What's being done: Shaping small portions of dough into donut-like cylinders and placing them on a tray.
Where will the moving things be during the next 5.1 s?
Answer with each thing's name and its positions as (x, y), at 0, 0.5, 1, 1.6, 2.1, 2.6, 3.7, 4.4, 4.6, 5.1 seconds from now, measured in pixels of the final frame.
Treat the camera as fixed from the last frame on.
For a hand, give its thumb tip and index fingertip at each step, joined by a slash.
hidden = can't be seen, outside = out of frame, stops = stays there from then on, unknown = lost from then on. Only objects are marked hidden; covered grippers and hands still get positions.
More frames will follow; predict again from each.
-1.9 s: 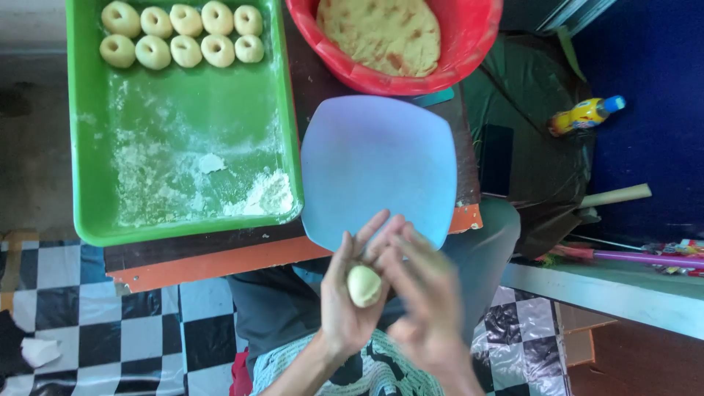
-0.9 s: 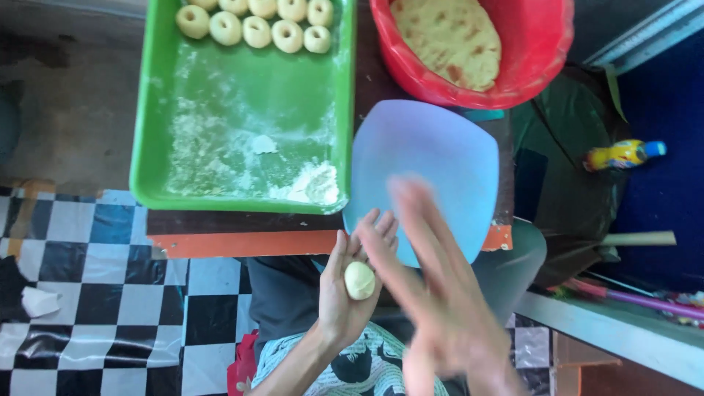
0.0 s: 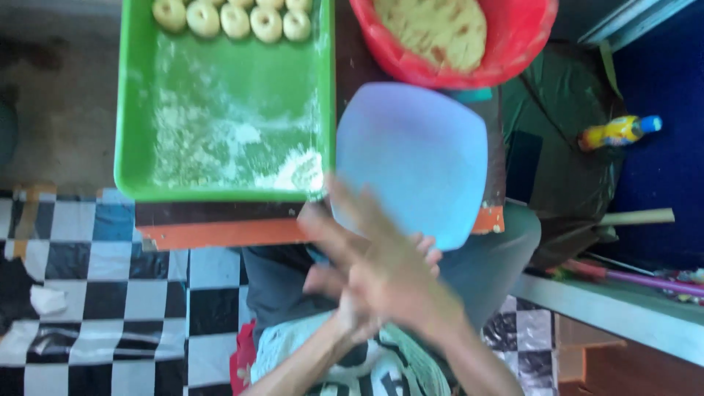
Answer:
small dough ball: (354, 283) (334, 290) (352, 282) (363, 290) (365, 295) (362, 286) (367, 296) (360, 285) (364, 272) (362, 270)
left hand: (381, 248)/(412, 241) (330, 247)/(358, 223) (342, 244)/(365, 210) (344, 245)/(393, 246) (353, 245)/(401, 251) (355, 238)/(409, 255) (378, 260)/(417, 276) (337, 245)/(371, 279) (349, 236)/(383, 261) (349, 238)/(384, 259)
right hand: (311, 284)/(309, 218) (316, 173)/(302, 172) (398, 345)/(357, 295) (378, 330)/(365, 292) (367, 323)/(365, 299) (387, 309)/(368, 286) (362, 322)/(371, 298) (350, 315)/(363, 286) (352, 303)/(364, 278) (355, 304)/(357, 281)

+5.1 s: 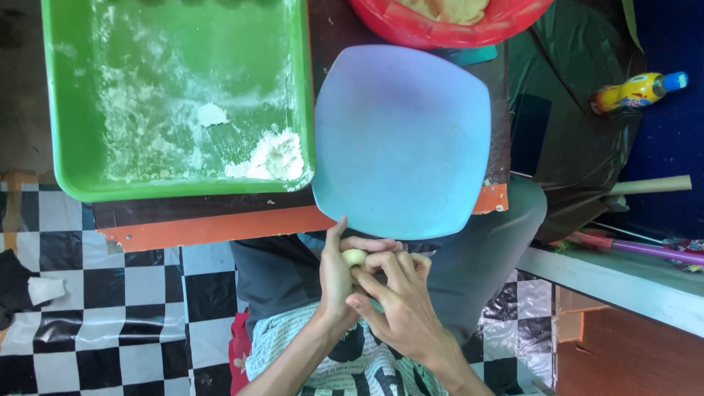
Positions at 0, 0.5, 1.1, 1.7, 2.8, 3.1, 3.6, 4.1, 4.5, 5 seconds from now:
small dough ball: (354, 260) (358, 276) (363, 287) (368, 283) (338, 270) (350, 274) (353, 275) (365, 271) (347, 273) (333, 275)
left hand: (340, 224)/(379, 247) (351, 234)/(382, 252) (355, 235)/(389, 281) (359, 242)/(378, 286) (319, 237)/(352, 251) (346, 241)/(376, 262) (343, 233)/(391, 244) (357, 250)/(386, 217) (331, 240)/(363, 234) (299, 247)/(343, 260)
right hand: (347, 299)/(350, 272) (352, 303)/(358, 286) (355, 313)/(366, 292) (376, 305)/(369, 289) (343, 313)/(350, 285) (343, 313)/(351, 284) (372, 307)/(355, 283) (372, 295)/(388, 259) (370, 295)/(376, 268) (339, 305)/(341, 282)

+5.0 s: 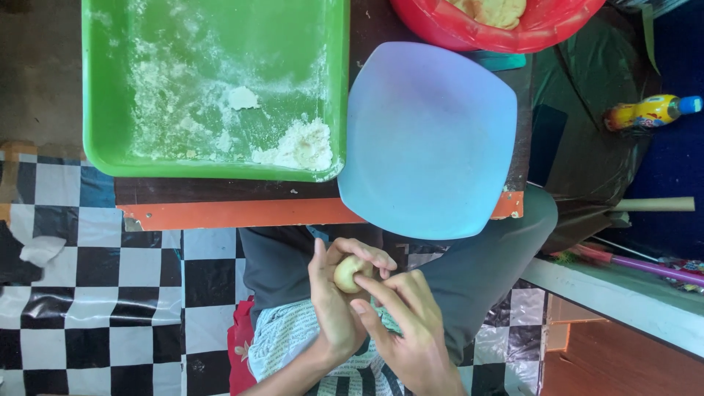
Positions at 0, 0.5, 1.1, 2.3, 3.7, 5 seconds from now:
small dough ball: (351, 274) (353, 273) (354, 278) (327, 275) (395, 290) (396, 275)
left hand: (317, 243)/(362, 259) (330, 236)/(364, 268) (336, 236)/(367, 283) (304, 231)/(324, 263) (358, 253)/(411, 233) (376, 238)/(423, 256)
right hand: (356, 304)/(358, 281) (346, 317)/(355, 282) (348, 316)/(361, 275) (315, 159)/(315, 161) (413, 298)/(430, 240) (378, 305)/(392, 278)

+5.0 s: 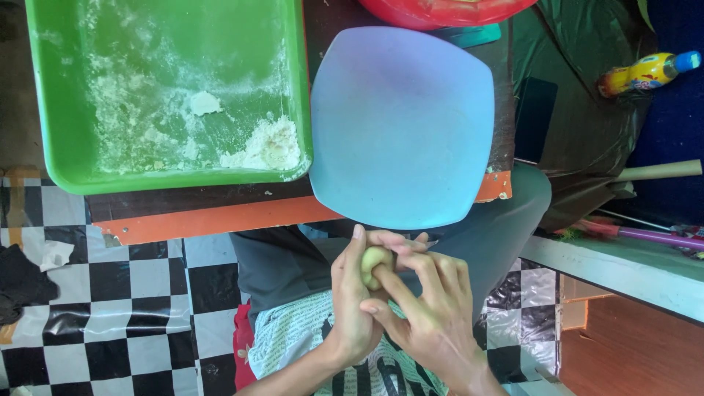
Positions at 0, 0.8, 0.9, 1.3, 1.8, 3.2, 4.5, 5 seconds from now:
small dough ball: (376, 266) (363, 280) (364, 284) (367, 275) (356, 268) (364, 265) (348, 264) (357, 254)
left hand: (353, 230)/(401, 245) (352, 229)/(385, 281) (350, 231)/(385, 285) (345, 219)/(399, 208) (303, 230)/(381, 259) (356, 216)/(391, 253) (334, 220)/(365, 216) (328, 211)/(361, 223)
right hand: (361, 298)/(374, 269) (364, 315)/(368, 284) (363, 322)/(366, 286) (399, 295)/(373, 275) (348, 318)/(360, 269) (377, 295)/(368, 267) (330, 312)/(347, 269) (383, 280)/(386, 256)

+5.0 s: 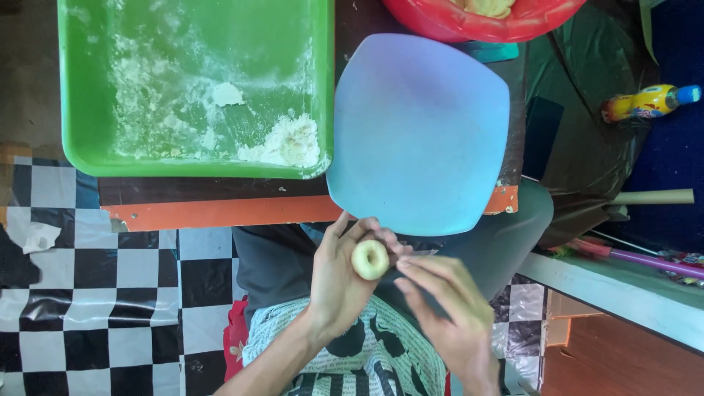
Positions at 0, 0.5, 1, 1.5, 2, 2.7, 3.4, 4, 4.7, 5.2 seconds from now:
small dough ball: (370, 260) (366, 272) (334, 264) (319, 260) (351, 271) (361, 273) (359, 263) (358, 274) (368, 263) (370, 265)
left hand: (343, 214)/(375, 228) (339, 233)/(393, 238) (313, 231)/(334, 238) (303, 225)/(329, 236) (336, 231)/(375, 260) (352, 230)/(390, 229) (332, 221)/(380, 235) (327, 224)/(373, 276) (356, 221)/(398, 237) (344, 233)/(370, 202)
right hand: (395, 286)/(400, 263) (379, 281)/(382, 258) (313, 162)/(301, 153) (394, 229)/(353, 189) (365, 323)/(357, 271) (373, 295)/(362, 275) (350, 302)/(361, 267) (349, 317)/(362, 275) (362, 309)/(371, 263) (357, 295)/(370, 271)

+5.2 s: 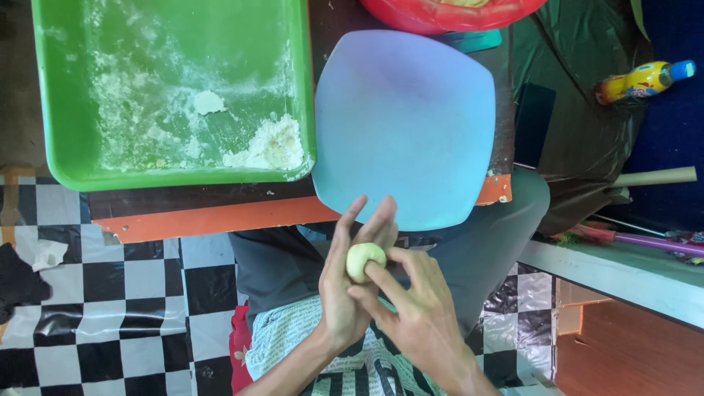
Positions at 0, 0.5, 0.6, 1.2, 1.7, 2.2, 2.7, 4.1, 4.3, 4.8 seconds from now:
small dough ball: (365, 262) (363, 267) (364, 270) (367, 269) (356, 266) (362, 259) (362, 261) (373, 284) (373, 282) (376, 274)
left hand: (338, 231)/(363, 199) (357, 224)/(389, 205) (360, 222)/(391, 206) (345, 218)/(408, 226) (348, 224)/(372, 271) (344, 215)/(371, 248) (347, 220)/(371, 256) (365, 236)/(396, 271) (369, 236)/(404, 270) (365, 231)/(406, 270)
right hand: (354, 292)/(366, 267) (366, 296)/(364, 271) (371, 295)/(365, 272) (390, 300)/(369, 274) (356, 308)/(354, 260) (441, 312)/(403, 266) (352, 299)/(362, 260) (362, 320)/(379, 288) (355, 313)/(374, 285) (360, 314)/(380, 279)

